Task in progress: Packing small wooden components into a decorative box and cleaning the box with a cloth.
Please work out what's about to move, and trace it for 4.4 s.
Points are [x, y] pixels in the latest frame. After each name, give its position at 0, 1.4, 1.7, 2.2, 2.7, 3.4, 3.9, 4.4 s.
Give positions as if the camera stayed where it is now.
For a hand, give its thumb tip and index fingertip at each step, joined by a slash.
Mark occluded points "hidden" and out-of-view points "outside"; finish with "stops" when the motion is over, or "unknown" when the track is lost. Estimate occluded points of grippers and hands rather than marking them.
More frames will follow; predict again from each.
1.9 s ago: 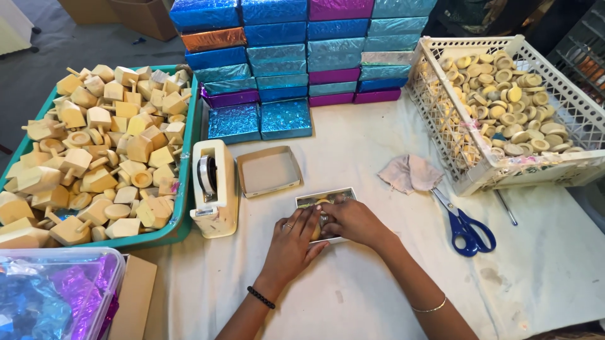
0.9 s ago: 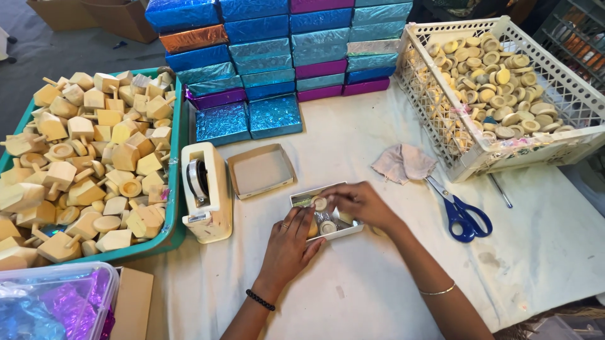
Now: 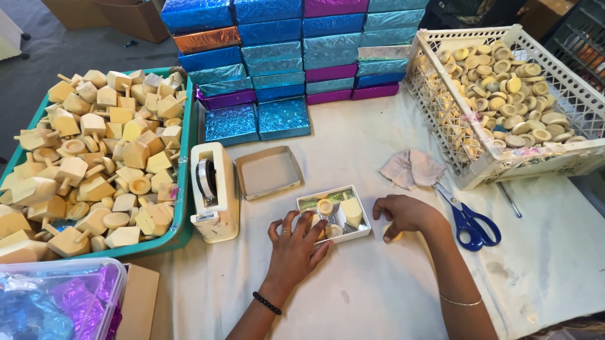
patterned white box lid: [268, 173] [268, 173] [268, 173] [268, 173] [267, 172] [325, 201] [332, 207] [322, 204]
white box base with wooden pieces: [334, 215] [325, 231] [343, 236] stops
left hand: [329, 244]/[323, 223] [319, 238]/[311, 211] [271, 219]/[269, 201] [275, 221]/[269, 204] [275, 222]/[276, 201] [307, 246]/[319, 238] [316, 243]/[304, 221] [310, 238]/[301, 207]
right hand: [390, 243]/[379, 219] [332, 225]/[325, 212] [333, 224]/[324, 212] [331, 220]/[324, 213] [332, 217]/[324, 208] [347, 217]/[350, 203] [361, 201]/[355, 183] [364, 203]/[361, 168]

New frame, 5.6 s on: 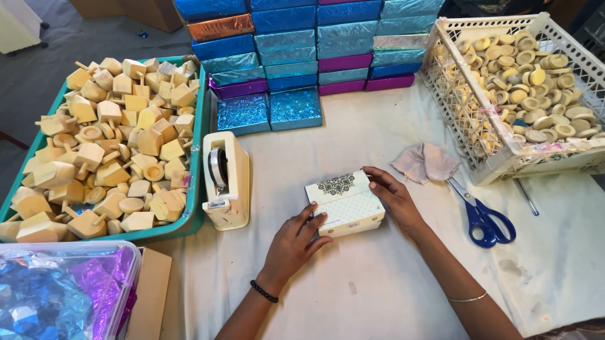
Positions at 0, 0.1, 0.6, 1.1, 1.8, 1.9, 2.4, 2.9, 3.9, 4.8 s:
patterned white box lid: [344, 202] [345, 204] [346, 207] [346, 209] [346, 208] [346, 209] [339, 212] stops
pale pink cloth: [425, 162] [425, 162] [425, 162] [424, 161] [406, 160] [388, 170] [361, 203] [355, 199] [351, 196] [337, 183]
left hand: [331, 242]/[321, 215] [331, 244]/[322, 217] [328, 247]/[323, 220] [330, 245]/[322, 224] [329, 244]/[322, 215] [328, 245]/[319, 207] [328, 243]/[309, 198] [323, 246]/[300, 188] [323, 248]/[291, 180] [326, 245]/[293, 181]
right hand: [371, 185]/[364, 170] [368, 187]/[362, 173] [367, 193]/[360, 180] [424, 178]/[421, 165] [410, 172]/[407, 167] [399, 181]/[395, 176] [362, 227]/[350, 216] [350, 254]/[332, 225] [340, 258]/[324, 218] [334, 215]/[336, 174]

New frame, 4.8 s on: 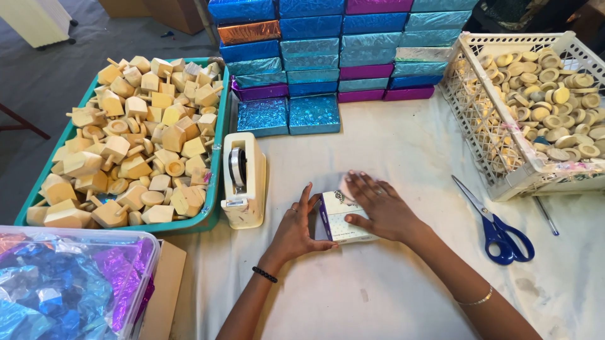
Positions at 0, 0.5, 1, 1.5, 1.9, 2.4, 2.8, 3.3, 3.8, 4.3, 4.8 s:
patterned white box lid: [350, 216] [353, 213] [352, 208] [351, 214] [350, 208] [350, 214] [352, 211] [363, 211] [355, 215] stops
pale pink cloth: [352, 187] [386, 218] [361, 214] [380, 197] [372, 219] [372, 192] [375, 220] [348, 189] [357, 191] [387, 206] [378, 233]
right hand: [346, 219]/[350, 178] [351, 266]/[371, 215] [326, 272]/[328, 219] [354, 234]/[370, 191] [328, 272]/[347, 215] [343, 226]/[358, 185] [333, 272]/[354, 218] [306, 208]/[312, 183] [354, 188]/[354, 189] [387, 211]/[388, 198] [391, 251]/[385, 226]

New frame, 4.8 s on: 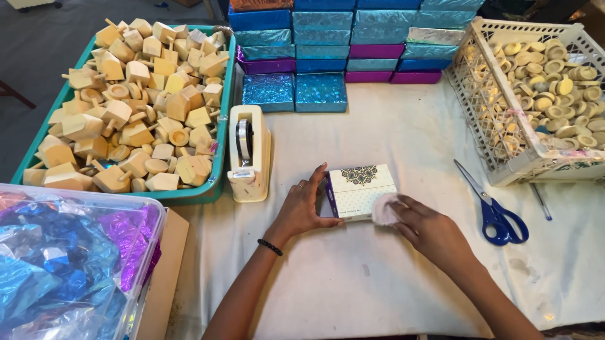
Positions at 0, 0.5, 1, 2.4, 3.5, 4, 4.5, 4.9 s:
pale pink cloth: [385, 210] [381, 210] [389, 213] [332, 207] [335, 201] [381, 192] [387, 215] [398, 218]
right hand: [397, 228]/[392, 204] [405, 220]/[387, 204] [407, 213]/[385, 198] [330, 189]/[328, 181] [331, 179]/[326, 174] [378, 167]/[372, 162] [390, 195]/[391, 178] [405, 208]/[390, 194]

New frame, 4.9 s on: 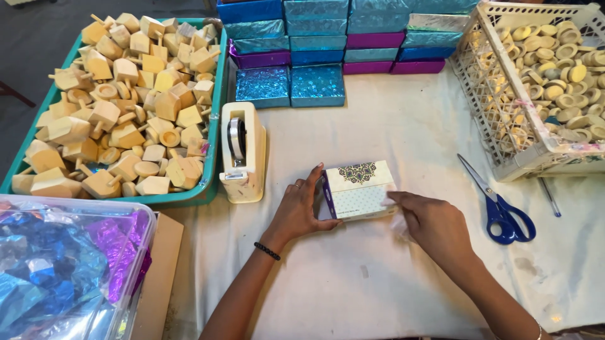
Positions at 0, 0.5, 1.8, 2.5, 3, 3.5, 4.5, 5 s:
pale pink cloth: [399, 219] [335, 205] [382, 184] [332, 181] [321, 171] [343, 154] [359, 177] [345, 182]
right hand: [406, 208]/[391, 193] [328, 238]/[324, 186] [358, 212]/[389, 173] [311, 240]/[322, 187] [312, 179]/[321, 138] [357, 153]/[368, 128] [372, 206]/[360, 181] [355, 226]/[339, 198]

